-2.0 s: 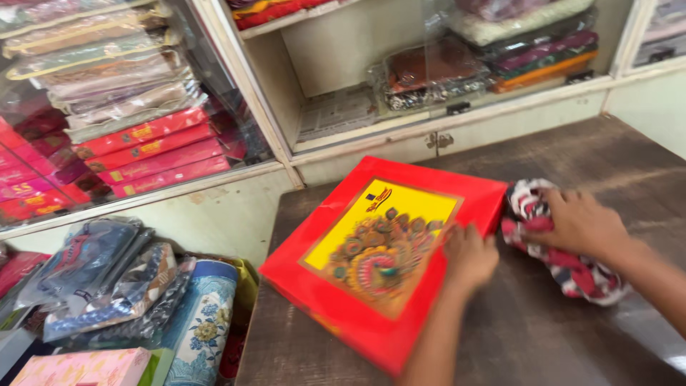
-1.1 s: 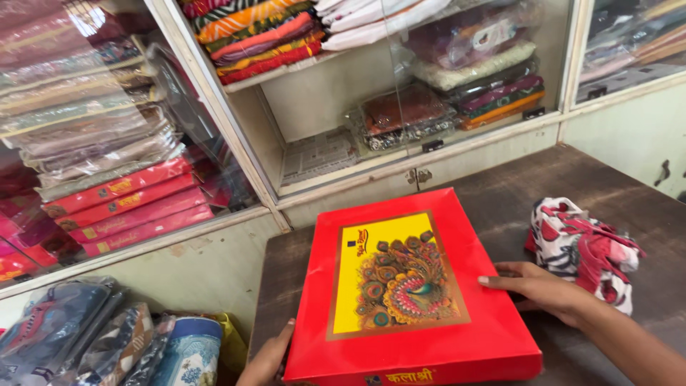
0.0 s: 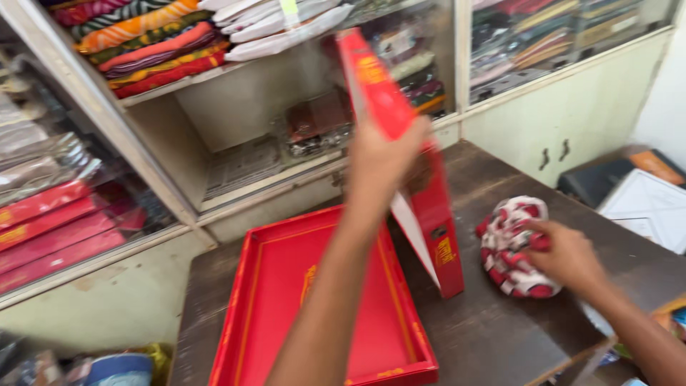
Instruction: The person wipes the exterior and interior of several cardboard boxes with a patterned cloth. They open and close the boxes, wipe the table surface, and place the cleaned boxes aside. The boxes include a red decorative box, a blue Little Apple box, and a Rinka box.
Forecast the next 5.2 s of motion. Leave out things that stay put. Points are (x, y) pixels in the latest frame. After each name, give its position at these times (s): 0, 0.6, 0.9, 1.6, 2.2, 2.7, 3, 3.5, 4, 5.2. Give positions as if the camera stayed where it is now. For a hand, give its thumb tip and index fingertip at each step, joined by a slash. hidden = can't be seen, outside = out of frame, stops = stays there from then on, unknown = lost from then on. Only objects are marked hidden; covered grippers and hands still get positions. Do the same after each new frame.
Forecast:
red box lid with peacock picture: (405, 172) (510, 204) (455, 199) stops
red box base with gold logo: (316, 306) (316, 306) (316, 306) (351, 289) (345, 291) (352, 295) (327, 306) hidden hidden (353, 306)
red, white and black patterned cloth: (518, 249) outside (516, 224) (325, 341) (343, 237) (407, 278) (386, 306) hidden hidden (373, 312)
left hand: (420, 119)/(400, 117) (496, 284)/(492, 271) (292, 285)/(286, 267) (287, 336)/(272, 311) (290, 367)/(286, 315) (289, 353)/(282, 315) (285, 343)/(277, 320) outside unknown
right hand: (526, 255)/(530, 226) outside (539, 228)/(533, 209) (315, 350)/(292, 331) (342, 238)/(335, 221) (410, 283)/(389, 258) (387, 314)/(359, 289) outside outside (367, 348)/(342, 300)

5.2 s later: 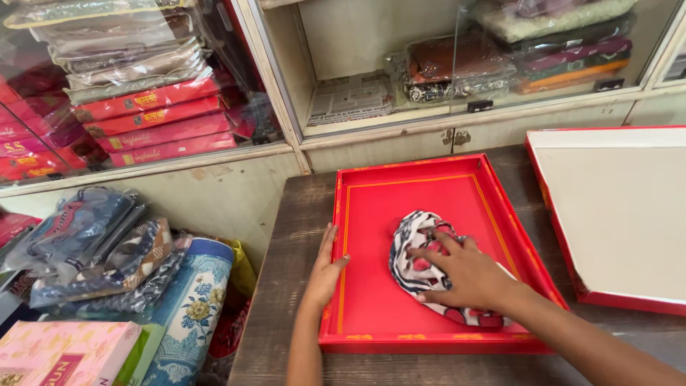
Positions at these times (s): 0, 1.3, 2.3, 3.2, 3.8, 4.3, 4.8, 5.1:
red box base with gold logo: (429, 252) (407, 244) (416, 259) (409, 267) (390, 252) (396, 245) (422, 247) (422, 247)
red, white and black patterned cloth: (442, 268) (514, 283) (366, 263) (447, 262) (552, 217) (547, 217) (571, 204) (571, 204)
left hand: (346, 254)/(332, 223) (340, 269)/(321, 244) (323, 275)/(310, 253) (316, 291)/(320, 252) (323, 276)/(324, 230) (337, 274)/(325, 223) (406, 243)/(399, 213) (437, 239)/(435, 217)
right hand: (423, 300)/(408, 248) (504, 311)/(485, 274) (358, 281)/(340, 260) (423, 281)/(428, 248) (510, 198)/(511, 162) (510, 204)/(525, 180) (466, 157)/(468, 147) (436, 112)/(440, 89)

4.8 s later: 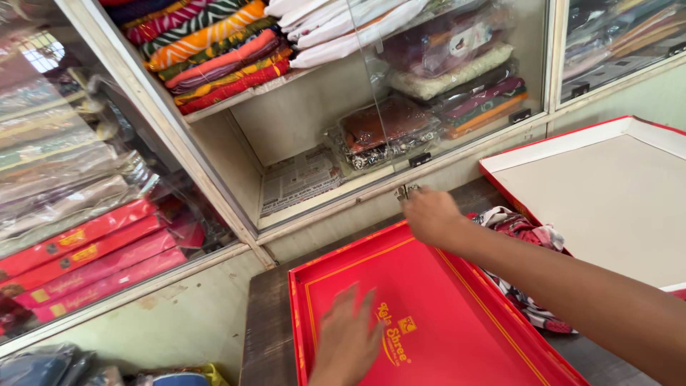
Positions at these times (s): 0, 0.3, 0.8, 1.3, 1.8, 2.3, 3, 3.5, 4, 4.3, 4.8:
red box lid with peacock picture: (606, 198) (606, 198) (606, 198) (606, 198) (606, 198) (606, 198) (606, 198) (627, 188) (593, 71) (476, 129) (396, 277)
brown garment in clear plastic: (384, 124) (384, 124) (384, 134) (355, 148) (311, 198) (337, 182) (411, 329) (408, 330) (412, 329) (412, 329) hidden
left hand: (383, 326)/(368, 292) (415, 307)/(407, 283) (427, 323)/(418, 299) (427, 323)/(419, 300) (423, 319)/(415, 294) (341, 289)/(363, 284) (372, 326)/(338, 303) (489, 378)/(440, 311) (479, 289)/(458, 278) (367, 270)/(392, 262) (306, 357)/(312, 346)
right hand: (416, 218)/(415, 208) (375, 181)/(373, 160) (366, 171)/(367, 167) (359, 170)/(351, 161) (338, 191)/(321, 179) (391, 162)/(393, 157) (482, 318)/(461, 293) (617, 265)/(608, 258) outside (685, 48)/(657, 19) (532, 274)/(511, 284)

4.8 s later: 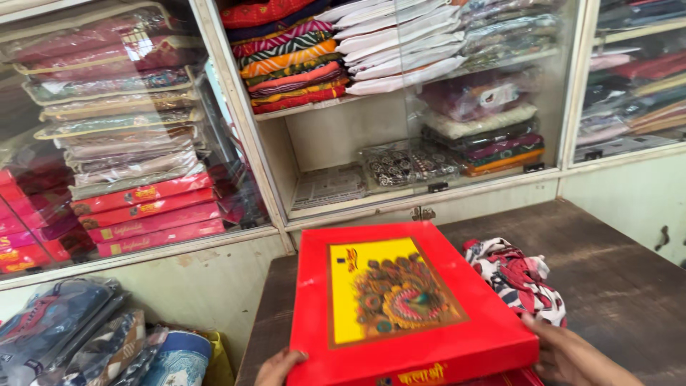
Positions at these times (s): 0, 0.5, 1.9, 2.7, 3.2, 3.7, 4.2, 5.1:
red box lid with peacock picture: (402, 300) (399, 316) (364, 328) (310, 351) (201, 384) outside outside outside
left hand: (306, 344)/(313, 338) (295, 356)/(288, 358) (277, 373)/(245, 353) outside outside outside outside outside
right hand: (531, 316)/(510, 324) (554, 384)/(528, 358) (428, 310)/(429, 283) (409, 309)/(397, 323) (333, 297)/(317, 310) (204, 327)/(199, 329) outside outside

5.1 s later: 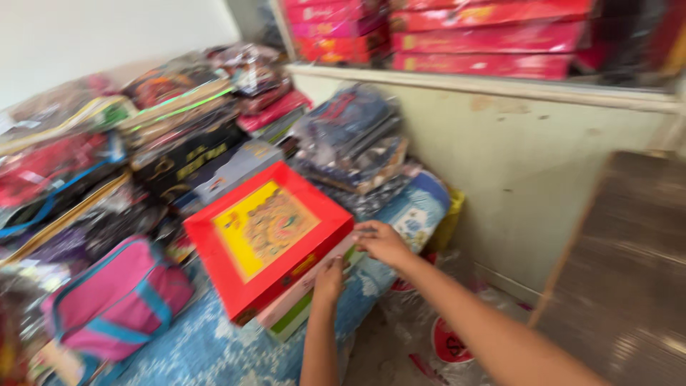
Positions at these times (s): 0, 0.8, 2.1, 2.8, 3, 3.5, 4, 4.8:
left hand: (339, 252)/(347, 254) outside unknown
right hand: (352, 236)/(353, 228) outside unknown

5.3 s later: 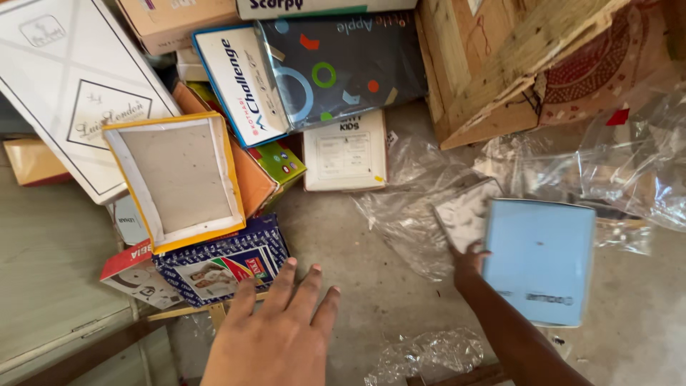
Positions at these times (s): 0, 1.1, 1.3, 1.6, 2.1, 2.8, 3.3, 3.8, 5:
light blue Dollar box: (538, 261) (559, 233) (559, 233) (559, 233) (559, 233) hidden hidden hidden hidden
white patterned flat box: (467, 217) (491, 229) (491, 229) (491, 229) (491, 229) hidden hidden hidden hidden
dark blue Little Apple box: (343, 66) (335, 59) (330, 54) (324, 82) (318, 223) hidden outside hidden hidden
left hand: (321, 326)/(328, 286) (327, 274)/(309, 225) (322, 272)/(300, 221) (278, 242)/(256, 188) (180, 106)/(155, 97) unknown
right hand: (464, 279)/(451, 238) (321, 89)/(324, 122) (316, 96)/(317, 119) (328, 123)/(322, 134) (404, 221)/(368, 229) outside outside outside unknown

